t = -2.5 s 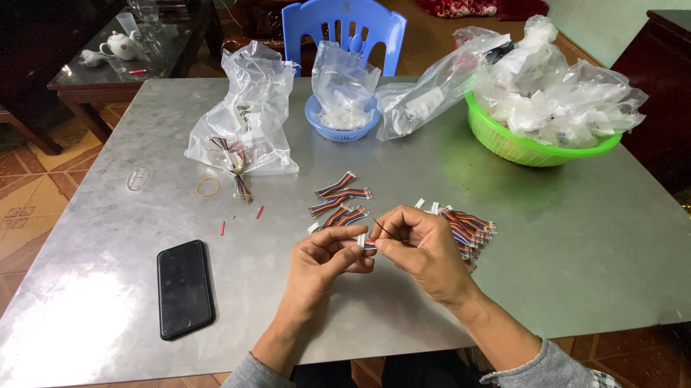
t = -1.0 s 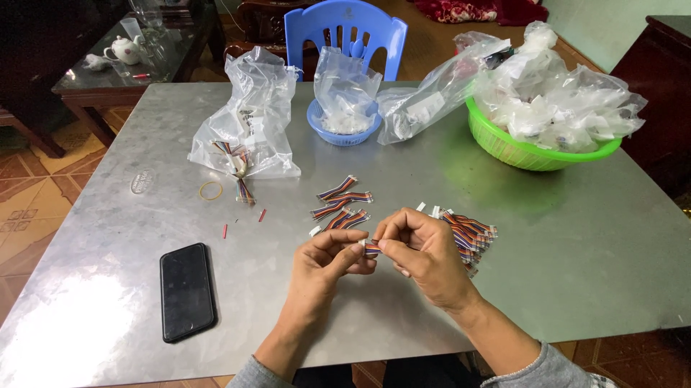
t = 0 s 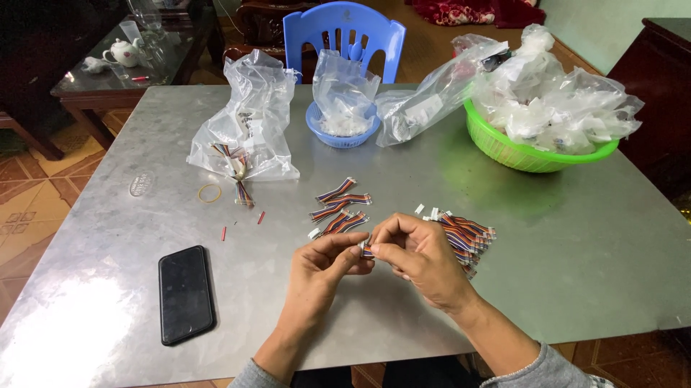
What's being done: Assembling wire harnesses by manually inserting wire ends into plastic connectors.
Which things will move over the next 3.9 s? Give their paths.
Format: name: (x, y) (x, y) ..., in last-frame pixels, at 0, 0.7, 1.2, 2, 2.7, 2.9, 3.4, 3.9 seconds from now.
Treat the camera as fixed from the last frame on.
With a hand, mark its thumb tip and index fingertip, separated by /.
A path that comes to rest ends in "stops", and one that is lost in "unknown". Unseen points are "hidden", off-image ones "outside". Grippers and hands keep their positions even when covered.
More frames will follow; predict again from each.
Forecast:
multicolored wire harness with white connector: (367, 250) (389, 233) hidden hidden hidden hidden hidden hidden
multicolored wire bundle: (337, 222) (337, 222) (337, 222) (351, 243) (374, 231) (371, 229) (375, 238) (375, 238)
left hand: (360, 250)/(366, 237) (338, 240)/(344, 220) (366, 262)/(369, 248) (343, 252)/(352, 246) (369, 254)/(365, 258) (369, 257)/(366, 259) (376, 267)/(370, 267) (362, 252)/(366, 261)
right hand: (373, 248)/(380, 254) (387, 236)/(391, 243) (385, 246)/(374, 236) (365, 242)/(367, 240) (371, 250)/(368, 250) (367, 247)/(360, 247) (366, 247)/(373, 258) (366, 240)/(375, 256)

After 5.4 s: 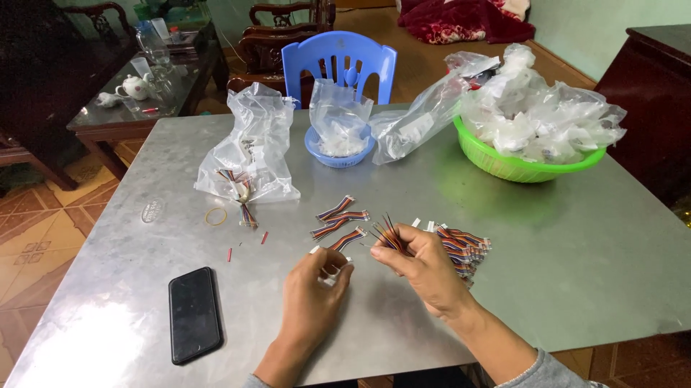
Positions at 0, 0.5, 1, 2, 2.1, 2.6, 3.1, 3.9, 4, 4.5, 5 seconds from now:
multicolored wire bundle: (393, 240) (381, 255) (386, 259) (380, 261) (374, 262) (374, 259) (379, 254) stops
small white plastic connector: (327, 274) (350, 256) (355, 256) (355, 262) stops
left hand: (348, 272)/(344, 269) (349, 258)/(351, 247) (354, 264)/(355, 244) (362, 271)/(358, 250) (359, 269)/(354, 249) (356, 263)/(355, 262) (355, 269)/(357, 252) stops
right hand: (374, 249)/(378, 256) (369, 265)/(366, 266) (366, 272)/(374, 273) (361, 275)/(368, 277) (362, 281)/(367, 278) (363, 266)/(369, 274) (374, 264)/(375, 265) (374, 266)/(382, 270) (372, 266)/(375, 269) (365, 268)/(370, 272) (376, 266)/(382, 266)

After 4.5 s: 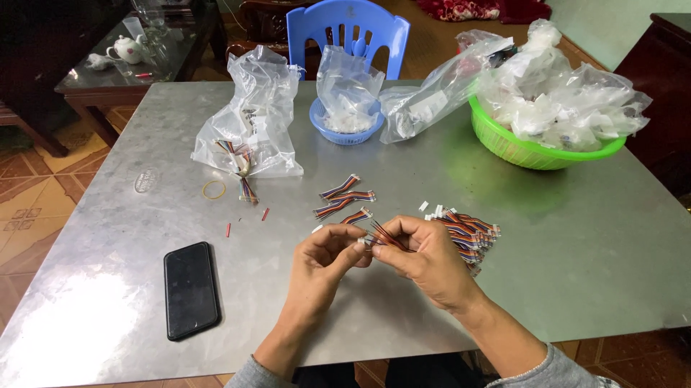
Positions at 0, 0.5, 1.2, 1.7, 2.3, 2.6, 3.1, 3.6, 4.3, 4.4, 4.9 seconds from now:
right hand: (372, 248)/(377, 252) (384, 247)/(390, 247) (377, 245)/(387, 246) (371, 246)/(378, 246) (372, 248)/(374, 245) (369, 250)/(371, 246) (370, 248)/(373, 247) (371, 248)/(376, 249) (377, 247)/(389, 247) (378, 247)/(389, 247) (373, 247)/(382, 247)

